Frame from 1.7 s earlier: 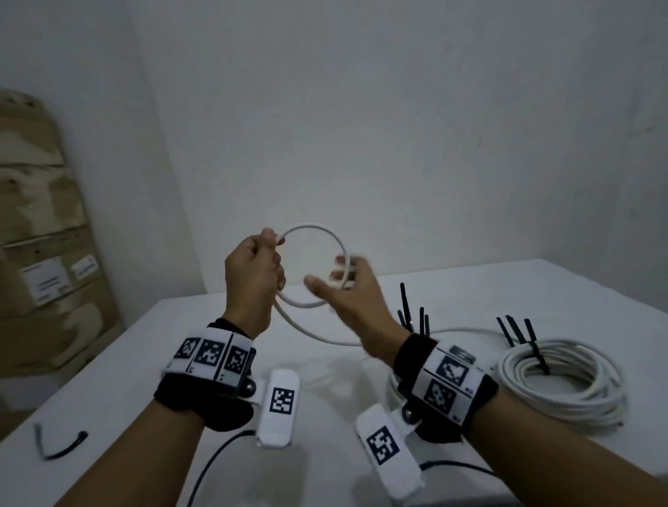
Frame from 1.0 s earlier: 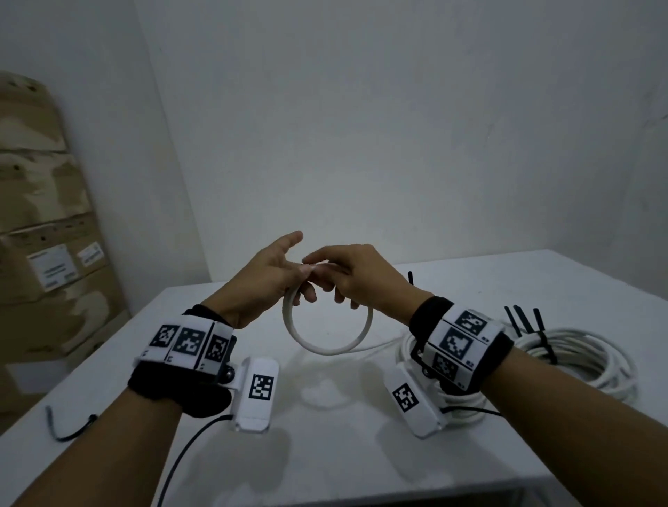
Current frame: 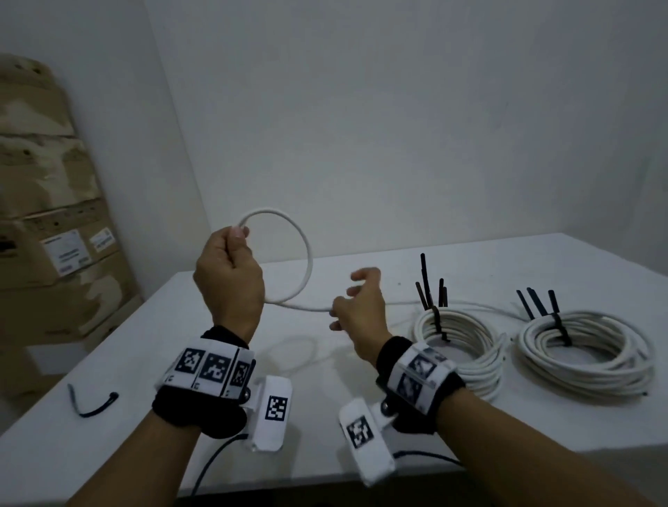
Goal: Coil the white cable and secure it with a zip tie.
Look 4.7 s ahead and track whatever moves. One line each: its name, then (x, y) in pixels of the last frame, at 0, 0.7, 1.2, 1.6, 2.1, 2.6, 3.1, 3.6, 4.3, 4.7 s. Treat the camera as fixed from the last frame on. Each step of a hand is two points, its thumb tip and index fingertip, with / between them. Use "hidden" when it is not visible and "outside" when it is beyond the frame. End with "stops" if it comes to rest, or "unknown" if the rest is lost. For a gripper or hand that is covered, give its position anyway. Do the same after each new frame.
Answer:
white cable: (276, 259) (264, 293) (288, 346) (310, 332) (353, 339) (360, 338) (364, 326) (348, 304) (312, 295) (325, 304)
left hand: (231, 226)/(248, 230) (216, 264)/(227, 268) (248, 303)/(258, 312) (274, 291)/(286, 301) (332, 299)/(345, 310) (339, 285)/(347, 301) (341, 278)/(329, 285) (313, 263)/(325, 271) (266, 273)/(283, 280) (281, 278)/(292, 279)
right hand: (340, 302)/(350, 278) (339, 349)/(321, 341) (321, 307)/(309, 311) (349, 284)/(341, 278) (374, 282)/(363, 288) (378, 281)/(362, 292) (368, 274)/(364, 287) (354, 252)/(360, 238) (355, 325)/(356, 312) (361, 302)/(346, 288)

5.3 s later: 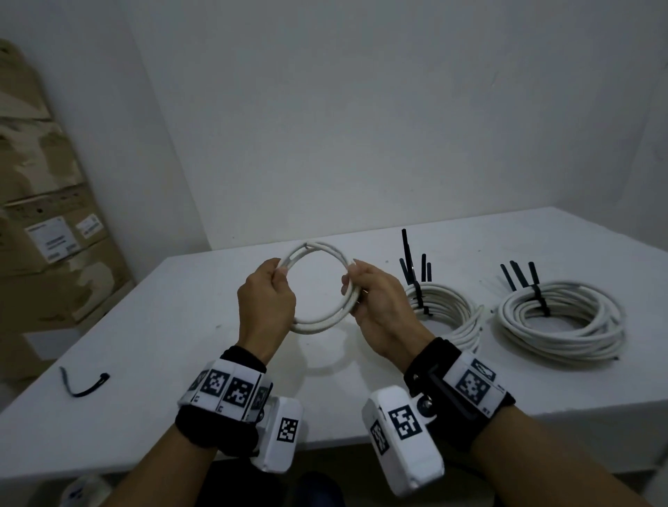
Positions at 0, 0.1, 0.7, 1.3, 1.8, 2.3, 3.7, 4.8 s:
white cable: (317, 286) (322, 295) (327, 309) (334, 316) (334, 321) (339, 310) (308, 341) (73, 370)
left hand: (276, 264)/(286, 272) (281, 266)/(292, 284) (294, 279)/(312, 284) (304, 285)/(317, 288) (309, 285)/(321, 290) (299, 289)/(315, 297) (294, 285)/(299, 297) (35, 323)/(14, 347)
right hand: (348, 272)/(342, 271) (353, 279)/(347, 275) (356, 273)/(350, 267) (381, 259)/(357, 274) (354, 282)/(347, 279) (369, 280)/(362, 274) (311, 286)/(306, 304) (138, 348)/(124, 348)

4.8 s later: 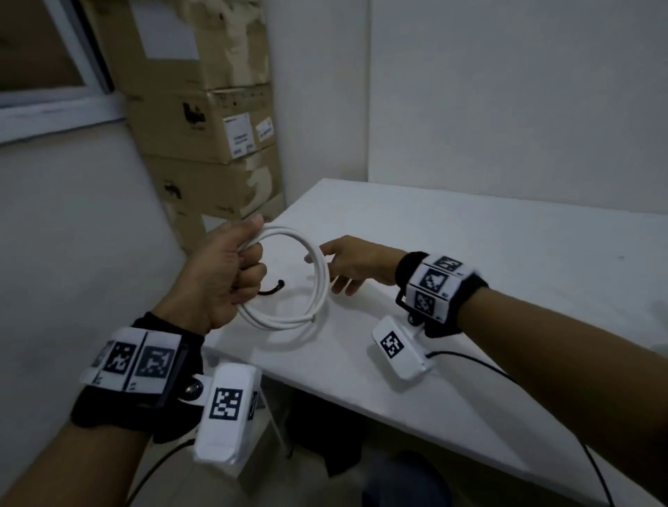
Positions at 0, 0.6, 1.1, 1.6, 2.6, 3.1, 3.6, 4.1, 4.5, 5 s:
white cable: (283, 277) (292, 285) (562, 285) outside outside outside outside outside outside outside
black zip tie: (269, 292) (340, 263) outside outside outside outside outside outside outside outside
left hand: (258, 216)/(244, 237) (275, 217)/(260, 240) (549, 201)/(543, 242) outside outside outside outside outside outside outside
right hand: (321, 269)/(304, 263) (353, 259)/(350, 264) (638, 359)/(606, 368) outside outside outside outside outside outside outside

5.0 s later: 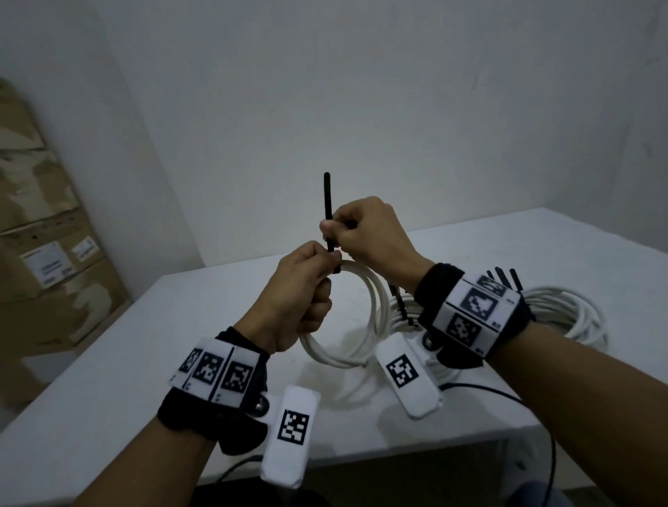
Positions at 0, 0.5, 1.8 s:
white cable: (345, 314) (415, 300) (549, 314)
black zip tie: (329, 212) (391, 219) (525, 261)
left hand: (335, 251)/(326, 270) (395, 252)/(398, 260) (500, 303)/(505, 310)
right hand: (323, 221)/(332, 242) (441, 266)/(434, 253) (557, 285)/(567, 292)

